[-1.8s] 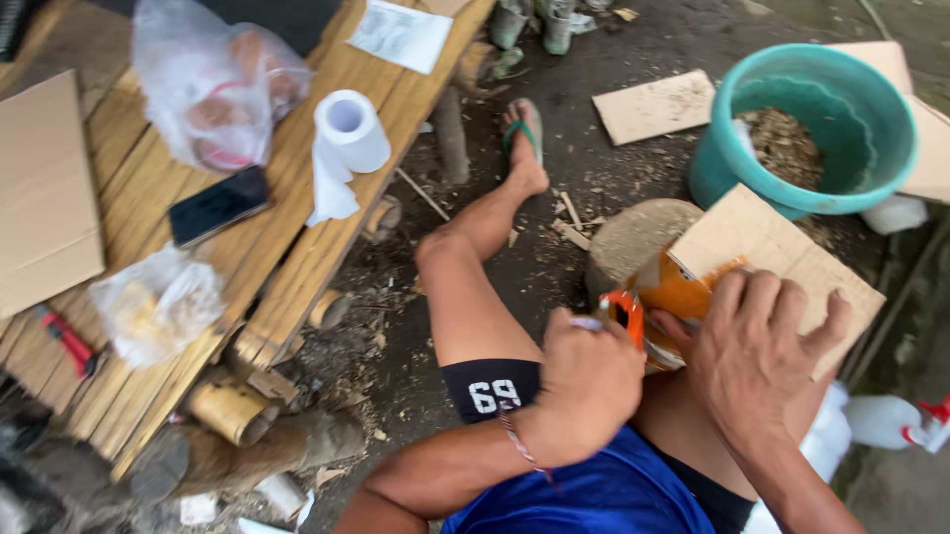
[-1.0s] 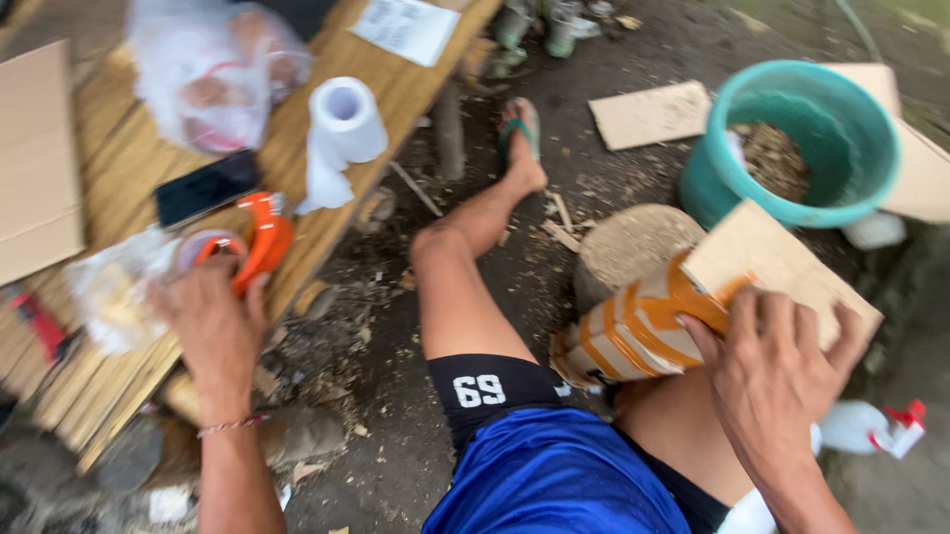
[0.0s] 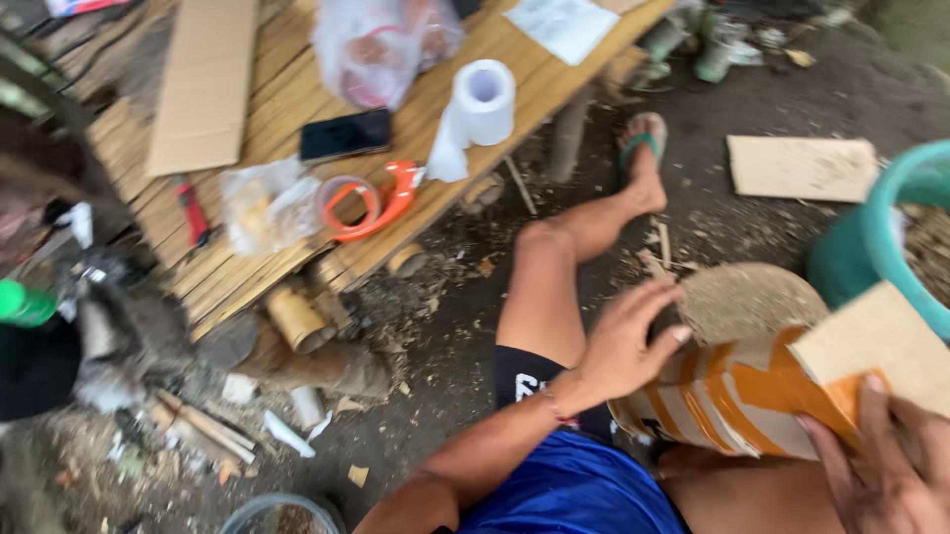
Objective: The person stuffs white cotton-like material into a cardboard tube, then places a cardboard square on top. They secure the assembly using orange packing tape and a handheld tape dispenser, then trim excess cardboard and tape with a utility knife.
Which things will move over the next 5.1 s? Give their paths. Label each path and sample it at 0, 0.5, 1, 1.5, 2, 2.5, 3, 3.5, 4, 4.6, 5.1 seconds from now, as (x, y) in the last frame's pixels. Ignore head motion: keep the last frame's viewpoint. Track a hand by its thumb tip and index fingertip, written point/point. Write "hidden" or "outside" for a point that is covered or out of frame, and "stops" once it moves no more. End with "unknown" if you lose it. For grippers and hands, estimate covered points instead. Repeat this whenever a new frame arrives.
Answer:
red utility knife: (193, 215) (383, 264) (573, 312) (761, 360) (861, 397) (870, 379) (819, 374) (797, 362) (641, 267) (764, 299) (723, 330)
taped cardboard tube: (727, 398) (746, 393) (750, 378) (803, 387) (782, 376) (799, 364) (784, 405) (781, 406) (734, 397) (676, 423) (675, 464)
cardboard square: (883, 356) (877, 341) outside outside outside outside outside outside (929, 427) (797, 428) (791, 455)
left hand: (667, 321)/(663, 284) (211, 156)/(167, 152) unknown
right hand: (813, 421)/(871, 388) (822, 394)/(874, 362) (832, 403)/(923, 389) (843, 369)/outside (852, 388)/outside (834, 390)/outside (811, 396)/(930, 370) (798, 395)/(924, 371) (783, 407)/(900, 380) (682, 457)/(764, 436) (707, 513)/(759, 479)

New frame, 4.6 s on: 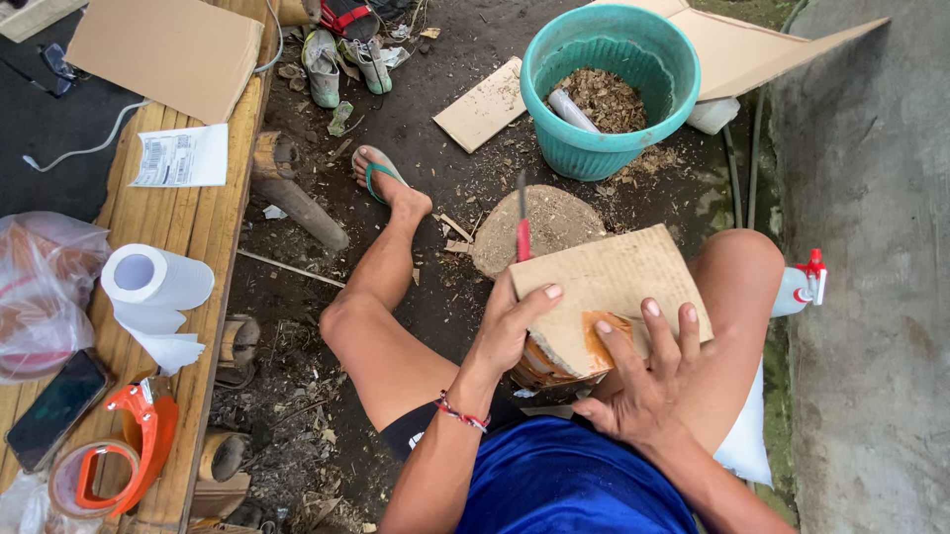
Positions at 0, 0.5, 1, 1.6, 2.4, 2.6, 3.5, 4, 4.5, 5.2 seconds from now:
orange tape dispenser: (119, 452) (119, 452) (119, 452) (119, 452) (119, 452) (119, 452) (355, 468) (520, 431) (527, 435) (498, 452)
red utility knife: (522, 230) (516, 276) (548, 271) (573, 267) (305, 237) (209, 227) stops
taped cardboard tube: (546, 371) (569, 402) (587, 392) (560, 388) (567, 355) (564, 363) (522, 386) hidden hidden (513, 369)
cardboard square: (610, 300) (621, 322) (641, 302) (625, 307) (635, 267) (638, 285) (570, 305) (562, 306) (561, 304) (575, 296)
white toilet paper roll: (157, 277) (157, 277) (157, 277) (157, 277) (144, 256) (117, 256) stops
left hand: (553, 291)/(558, 267) (562, 329)/(564, 303) (608, 362)/(587, 291) (592, 402)/(589, 270) (201, 168)/(104, 163) (199, 251)/(133, 251) (360, 498)/(320, 457) (518, 456)/(496, 402) (525, 464)/(499, 403) (488, 475)/(464, 419)
right hand: (567, 395)/(596, 326) (613, 417)/(623, 356) (646, 399)/(647, 342) (632, 394)/(636, 347) (643, 347)/(647, 295) (639, 353)/(649, 311) (583, 352)/(559, 342) (563, 357)/(547, 348) (569, 364)/(572, 371) (566, 337)/(573, 329)

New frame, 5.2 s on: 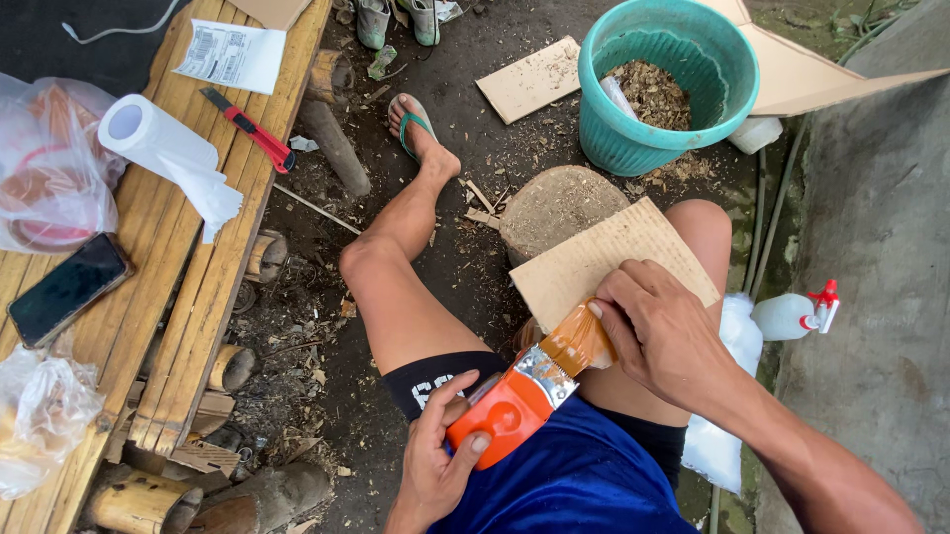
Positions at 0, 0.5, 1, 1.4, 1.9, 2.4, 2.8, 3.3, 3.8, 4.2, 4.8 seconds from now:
orange tape dispenser: (512, 406) (541, 371) (525, 360) (529, 337) (444, 375) outside hidden hidden hidden hidden hidden
taped cardboard tube: (537, 332) (542, 320) (577, 308) (583, 294) (588, 311) (589, 310) (578, 307) (619, 305) (631, 299) (718, 214) (738, 200)
cardboard square: (615, 271) (633, 260) (652, 242) (648, 224) (686, 216) (694, 215) (675, 210) (688, 230) (729, 217) outside outside
left hand: (489, 431)/(471, 376) (520, 393)/(517, 351) (513, 369)/(512, 333) (553, 357)/(544, 315) (443, 380)/(442, 354) outside unknown
right hand: (597, 310)/(605, 303) (617, 325)/(612, 277) (575, 308)/(638, 252) (554, 293)/(624, 250) (638, 298)/(672, 254) (630, 284)/(681, 267) (582, 296)/(661, 252) (661, 305)/(667, 277) (665, 284)/(732, 260) (913, 36)/outside outside

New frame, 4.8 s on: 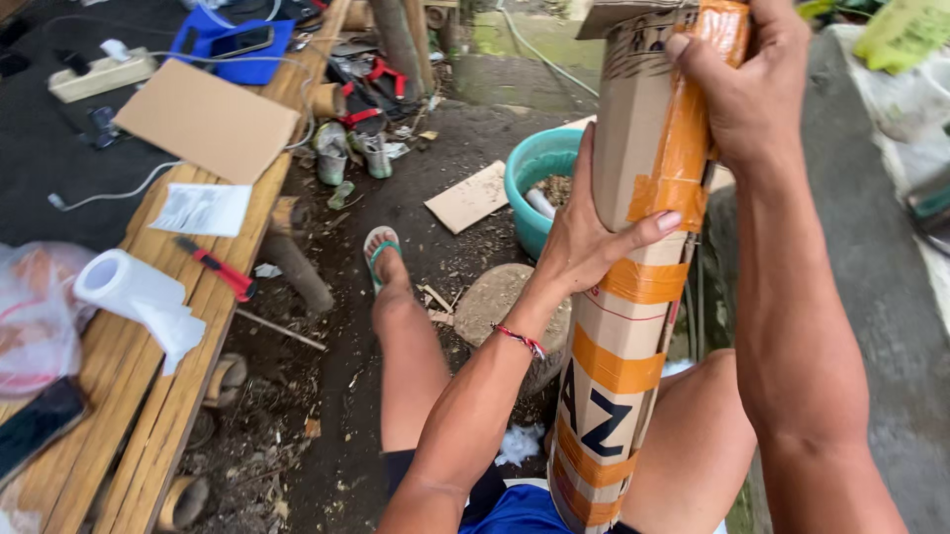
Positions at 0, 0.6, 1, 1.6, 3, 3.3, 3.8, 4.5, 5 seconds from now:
red utility knife: (218, 268) (218, 268) (218, 268) hidden outside outside (623, 104) (781, 105) (771, 79)
taped cardboard tube: (631, 282) (629, 287) (606, 352) (643, 287) (585, 282) (601, 291) (624, 304) (617, 334) (600, 345)
cardboard square: (638, 12) outside (695, 11) (733, 27) (653, 10) (640, 12) (714, 29) (718, 24) (701, 19)
left hand: (686, 222)/(592, 111) (698, 238)/(617, 115) (680, 211)/(640, 149) (262, 254)/(189, 245) (590, 13)/(604, 0) (600, 22)/(614, 9) (573, 125)/(584, 117) (704, 162)/(639, 178) (717, 125)/(641, 155)

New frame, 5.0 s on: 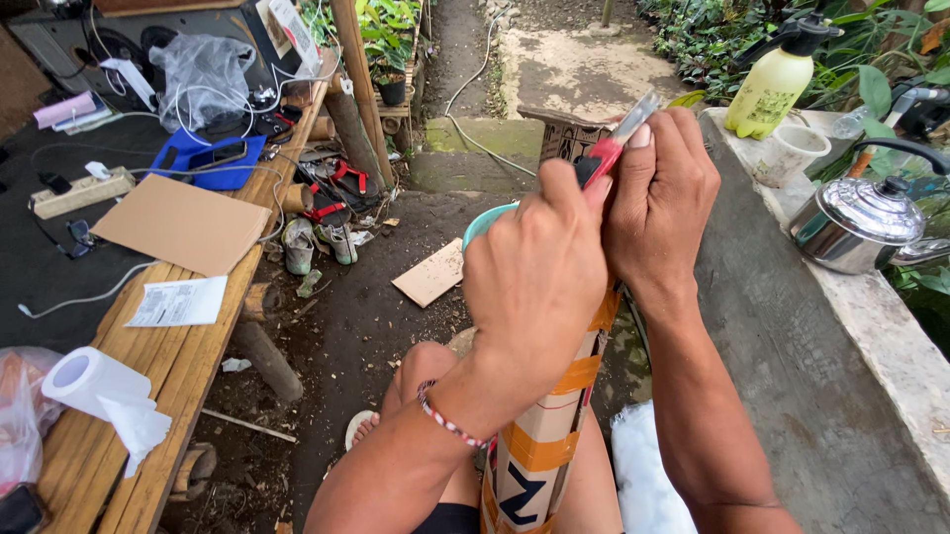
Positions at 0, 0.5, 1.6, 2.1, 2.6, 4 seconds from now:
red utility knife: (606, 153) (590, 164) (589, 163) (585, 136) (534, 127) (549, 155)
taped cardboard tube: (552, 378) (561, 371) (567, 361) (569, 340) (546, 323) (577, 325)
cardboard square: (579, 117) (583, 119) (595, 115) (603, 112) (547, 97) (599, 121)
left hand: (602, 187)/(554, 214) (598, 174)/(551, 203) (595, 165)/(554, 198) (590, 152)/(550, 178) (536, 155)/(512, 163) (544, 169)/(520, 184)
right hand: (645, 122)/(630, 138) (650, 123)/(637, 141) (624, 148)/(637, 137) (635, 143)/(648, 143) (580, 116)/(584, 107) (633, 135)/(637, 141)

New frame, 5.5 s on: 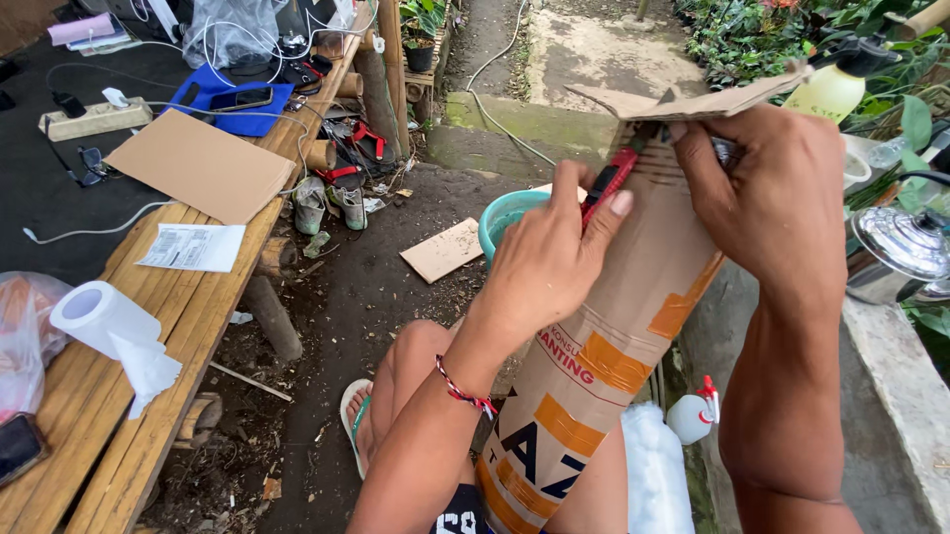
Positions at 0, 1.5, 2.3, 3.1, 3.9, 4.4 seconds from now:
red utility knife: (612, 178) (695, 147) (501, 218) (669, 143) (612, 155) (582, 235)
taped cardboard tube: (601, 341) (648, 336) (650, 342) (644, 329) (626, 338) (628, 335)
cardboard square: (698, 102) (799, 142) (808, 149) (805, 137) (691, 135) (700, 123)
left hand: (632, 203)/(588, 174) (683, 165)/(657, 161) (520, 219)/(513, 211) (664, 149)/(657, 148) (582, 170)/(575, 157) (584, 303)/(590, 208)
right hand: (680, 119)/(680, 108) (769, 155)/(776, 138) (756, 156)/(771, 149) (747, 165)/(763, 141) (711, 159)/(726, 135) (696, 175)/(720, 144)

